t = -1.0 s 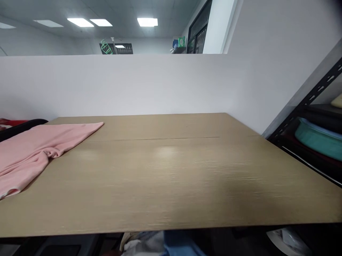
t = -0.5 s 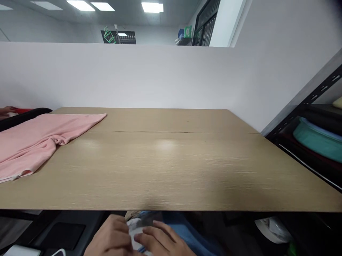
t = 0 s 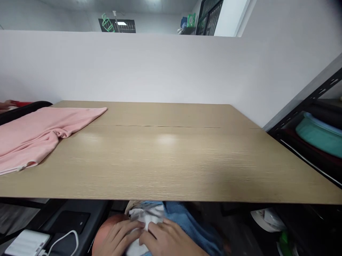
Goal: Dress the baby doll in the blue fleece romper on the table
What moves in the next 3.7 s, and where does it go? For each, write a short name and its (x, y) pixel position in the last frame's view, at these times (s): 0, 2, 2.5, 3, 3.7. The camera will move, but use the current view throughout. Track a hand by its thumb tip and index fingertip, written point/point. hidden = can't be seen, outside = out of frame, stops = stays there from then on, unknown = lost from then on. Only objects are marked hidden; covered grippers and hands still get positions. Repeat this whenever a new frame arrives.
baby doll in white outfit: (142, 229) (139, 240) (138, 246) (136, 253) (139, 245)
blue fleece romper: (187, 226) (187, 226) (187, 226) (187, 226) (183, 239)
left hand: (134, 252)/(142, 232) (146, 208)/(149, 201) unknown
right hand: (140, 245)/(144, 239) (144, 200)/(146, 205) unknown

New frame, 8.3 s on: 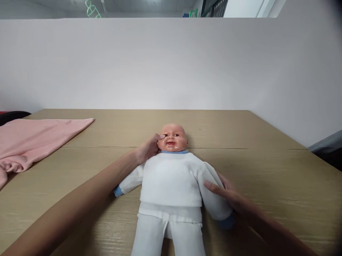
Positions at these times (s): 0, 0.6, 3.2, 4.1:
baby doll in white outfit: (171, 186) (170, 169) (168, 173) (168, 173)
left hand: (165, 137)/(170, 143) (171, 129)/(172, 139) outside unknown
right hand: (204, 180)/(196, 168) (207, 177)/(205, 157) outside outside

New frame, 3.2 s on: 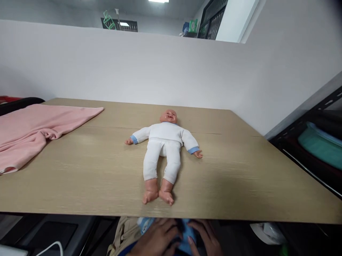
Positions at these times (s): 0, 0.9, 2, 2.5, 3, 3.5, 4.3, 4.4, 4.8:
blue fleece romper: (184, 238) outside outside outside (176, 209) (166, 203) (160, 195) stops
left hand: (179, 255)/(182, 241) outside unknown
right hand: (189, 240)/(186, 230) (204, 245)/(199, 250) outside/(196, 253) outside (187, 155)/(186, 164) (183, 215)/(174, 193) (164, 184)/(159, 170) (163, 199)/(155, 178) (170, 192)/(159, 182)

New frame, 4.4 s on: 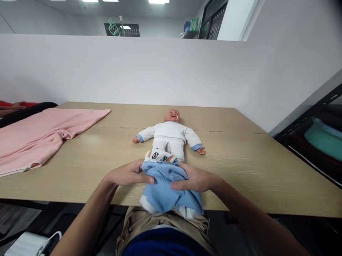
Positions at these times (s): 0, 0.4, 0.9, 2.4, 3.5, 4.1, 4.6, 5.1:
blue fleece romper: (168, 186) (169, 184) (171, 186) (162, 181) (160, 178) (177, 173) (180, 169) (180, 165)
left hand: (157, 183)/(162, 177) (144, 195)/(163, 180) (155, 181)/(153, 190) (150, 177)/(149, 168) (142, 171)/(149, 152) (180, 160)/(183, 158) (180, 165)/(182, 161) (178, 153)/(178, 160)
right hand: (170, 187)/(161, 171) (175, 181)/(165, 174) (170, 186)/(168, 188) (166, 182)/(163, 165) (175, 182)/(169, 167) (186, 157)/(179, 159) (191, 167)/(185, 168) (197, 166)/(181, 163)

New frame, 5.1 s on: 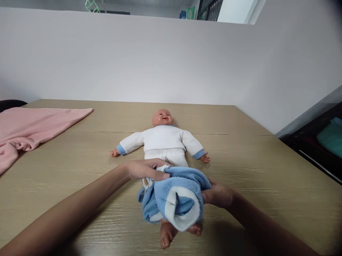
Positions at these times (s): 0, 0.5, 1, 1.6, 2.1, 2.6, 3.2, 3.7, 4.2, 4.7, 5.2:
blue fleece romper: (174, 196) (175, 194) (174, 190) (177, 203) (186, 218) (190, 220) (183, 211) (191, 207) (181, 199) (172, 187) (167, 172)
left hand: (170, 182)/(171, 184) (172, 183)/(178, 180) (171, 177)/(174, 178) (178, 204)/(186, 199) (190, 235)/(187, 208) (185, 223)/(180, 199) (181, 205)/(187, 187) (183, 215)/(191, 194) (194, 213)/(180, 176) (159, 177)/(157, 171) (152, 154)/(150, 148)
right hand: (200, 202)/(175, 188) (213, 222)/(177, 194) (189, 185)/(178, 169) (199, 213)/(200, 202) (202, 230)/(204, 218) (203, 230)/(197, 214) (189, 228)/(197, 207) (209, 213)/(204, 194) (202, 199)/(194, 183) (179, 162)/(180, 161) (179, 150)/(179, 150)

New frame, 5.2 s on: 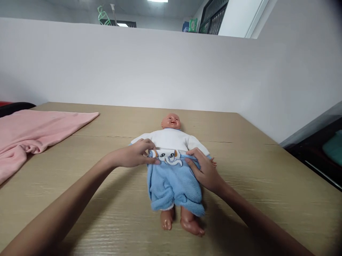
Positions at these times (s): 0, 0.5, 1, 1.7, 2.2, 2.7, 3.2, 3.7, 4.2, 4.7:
blue fleece romper: (175, 181) (172, 174) (172, 176) (172, 177) (173, 177) (175, 184) (171, 177) stops
left hand: (161, 162)/(157, 156) (164, 150)/(157, 155) (157, 154)/(155, 154) (153, 156)/(153, 155) (155, 153)/(156, 152) (152, 157)/(155, 156) (156, 145)/(157, 147) (152, 148)/(154, 149) (154, 156)/(156, 155) (155, 148)/(155, 151)
right hand: (187, 159)/(186, 159) (182, 147)/(184, 147) (189, 154)/(191, 158) (190, 160)/(192, 165) (192, 158)/(187, 157) (197, 159)/(195, 160) (183, 146)/(186, 150) (191, 150)/(190, 157) (190, 154)/(190, 159) (190, 149)/(190, 154)

